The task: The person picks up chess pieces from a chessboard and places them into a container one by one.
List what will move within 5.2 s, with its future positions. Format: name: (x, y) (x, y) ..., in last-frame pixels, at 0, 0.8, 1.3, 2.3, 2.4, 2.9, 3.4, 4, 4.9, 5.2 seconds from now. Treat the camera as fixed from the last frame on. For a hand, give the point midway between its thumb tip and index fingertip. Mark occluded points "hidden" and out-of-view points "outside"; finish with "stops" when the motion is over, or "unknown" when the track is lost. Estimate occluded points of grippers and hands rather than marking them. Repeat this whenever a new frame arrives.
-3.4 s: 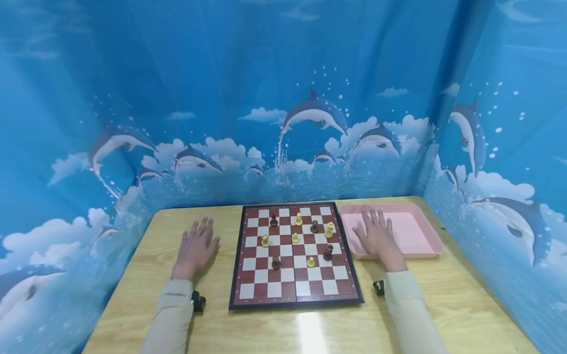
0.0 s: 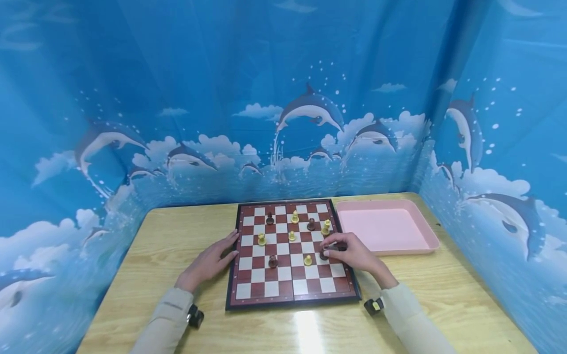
tall dark brown chess piece: (323, 253) (323, 252) (326, 248) (349, 235) (351, 234) (360, 229) (363, 226) (359, 227) (356, 230) (356, 230)
right hand: (322, 249) (321, 248) (326, 245) (349, 231) (351, 229) (360, 225) stops

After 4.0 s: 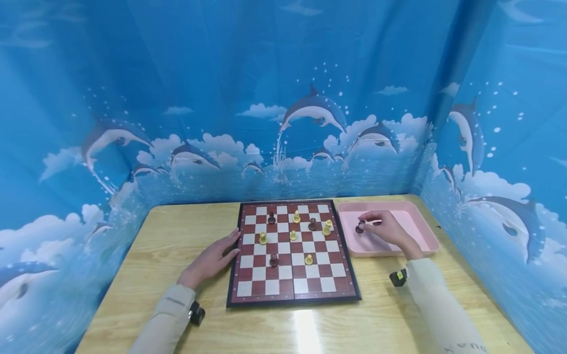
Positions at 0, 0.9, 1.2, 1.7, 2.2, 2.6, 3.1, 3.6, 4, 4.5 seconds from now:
right hand: (360, 222) (360, 224) (359, 224) (355, 226) (345, 225) (336, 224) (328, 223) stops

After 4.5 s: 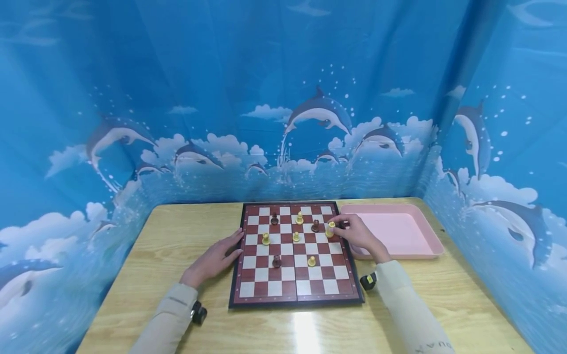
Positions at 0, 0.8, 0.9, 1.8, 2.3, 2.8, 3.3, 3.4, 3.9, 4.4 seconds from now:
tall yellow chess piece: (330, 229) (331, 224) (331, 224) (338, 226) (351, 227) (367, 232) (378, 234) stops
right hand: (329, 227) (329, 221) (329, 221) (336, 222) (350, 224) (365, 228) (376, 232) (378, 232) (382, 230) (382, 229)

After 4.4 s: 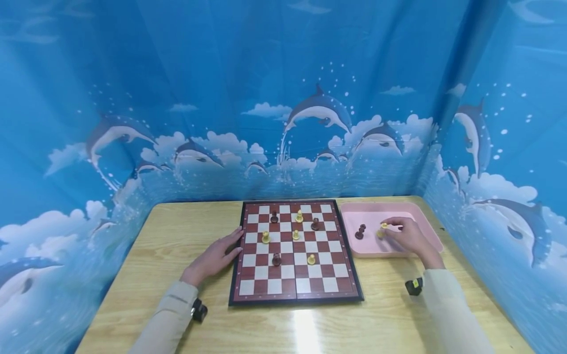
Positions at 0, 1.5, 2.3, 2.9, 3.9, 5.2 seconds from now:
right hand: (382, 227) (377, 228) (361, 241) (335, 253) (313, 259) (309, 260)

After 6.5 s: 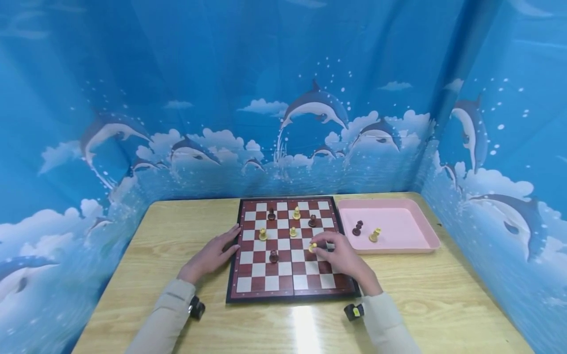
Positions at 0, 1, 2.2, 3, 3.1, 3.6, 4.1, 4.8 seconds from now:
yellow chess pawn: (313, 247) (334, 229) (377, 225) (385, 222) stops
right hand: (311, 248) (332, 228) (377, 222) (385, 220) (385, 220) (385, 220) (386, 222) (386, 216)

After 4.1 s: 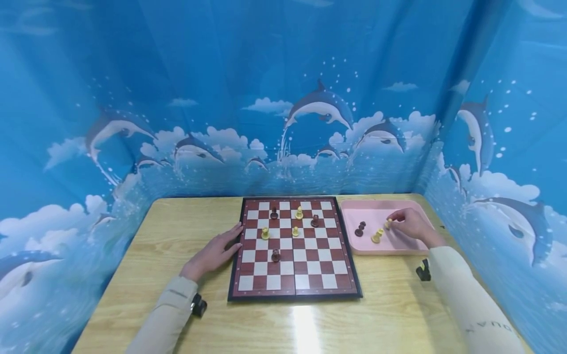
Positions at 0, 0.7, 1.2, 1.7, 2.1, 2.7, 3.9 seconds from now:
right hand: (389, 223) (389, 217) (378, 211) (352, 209) (333, 210) (321, 214) (312, 219)

